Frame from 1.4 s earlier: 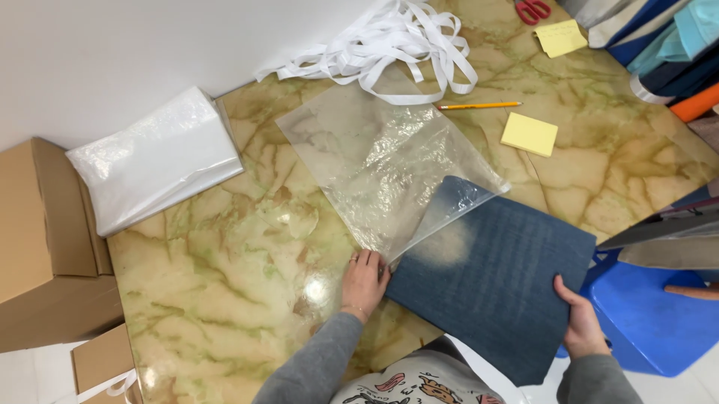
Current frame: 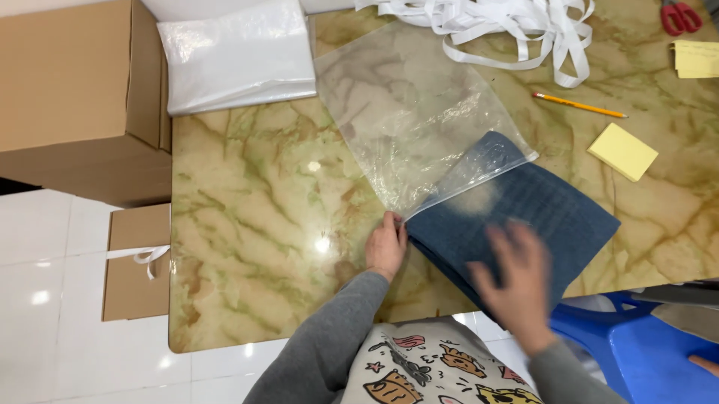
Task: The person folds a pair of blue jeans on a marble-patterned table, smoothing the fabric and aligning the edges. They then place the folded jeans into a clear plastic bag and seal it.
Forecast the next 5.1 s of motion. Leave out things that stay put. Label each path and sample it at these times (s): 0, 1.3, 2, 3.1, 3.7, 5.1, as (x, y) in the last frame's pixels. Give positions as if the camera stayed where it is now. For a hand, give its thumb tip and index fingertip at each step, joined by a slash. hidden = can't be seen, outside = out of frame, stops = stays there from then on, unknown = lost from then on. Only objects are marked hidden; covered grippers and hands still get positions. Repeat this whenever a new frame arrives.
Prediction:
folded blue jeans: (511, 222) (484, 198) (482, 214) (468, 226) (480, 231) (481, 246)
clear plastic zip bag: (421, 118) (402, 111) (402, 113) (399, 119) (437, 128) (473, 141)
left hand: (403, 225)/(397, 223) (412, 226)/(405, 226) (398, 222)/(394, 216) (483, 144)/(490, 130) (527, 173)/(525, 179) (401, 227)/(397, 194)
right hand: (474, 263)/(489, 230) (413, 215)/(407, 189) (515, 246)/(508, 252) (455, 290)/(465, 271) (537, 279)/(523, 264) (518, 290)/(515, 278)

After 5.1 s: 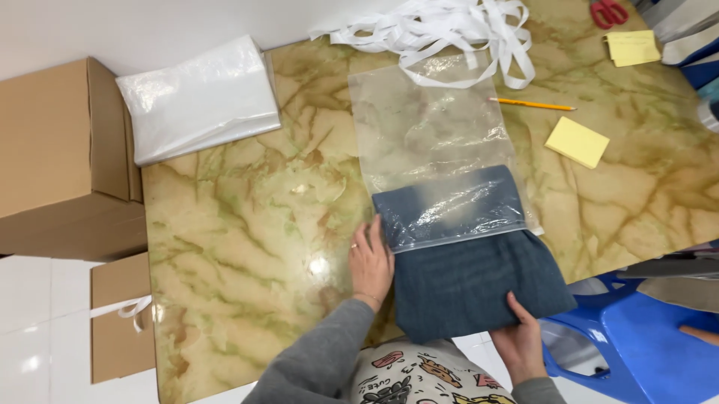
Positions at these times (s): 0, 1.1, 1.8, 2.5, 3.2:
folded blue jeans: (466, 254) (458, 230) (443, 222) (447, 239) (401, 194)
clear plastic zip bag: (440, 155) (399, 161) (424, 167) (427, 176) (362, 159)
left hand: (385, 247)/(375, 217) (465, 244)/(460, 213) (540, 219)/(532, 224) (367, 289)/(364, 248) (354, 266)/(351, 241)
right hand: (508, 294)/(504, 281) (519, 233)/(504, 234) (476, 260)/(494, 239) (476, 280)/(467, 276) (443, 209)/(440, 214)

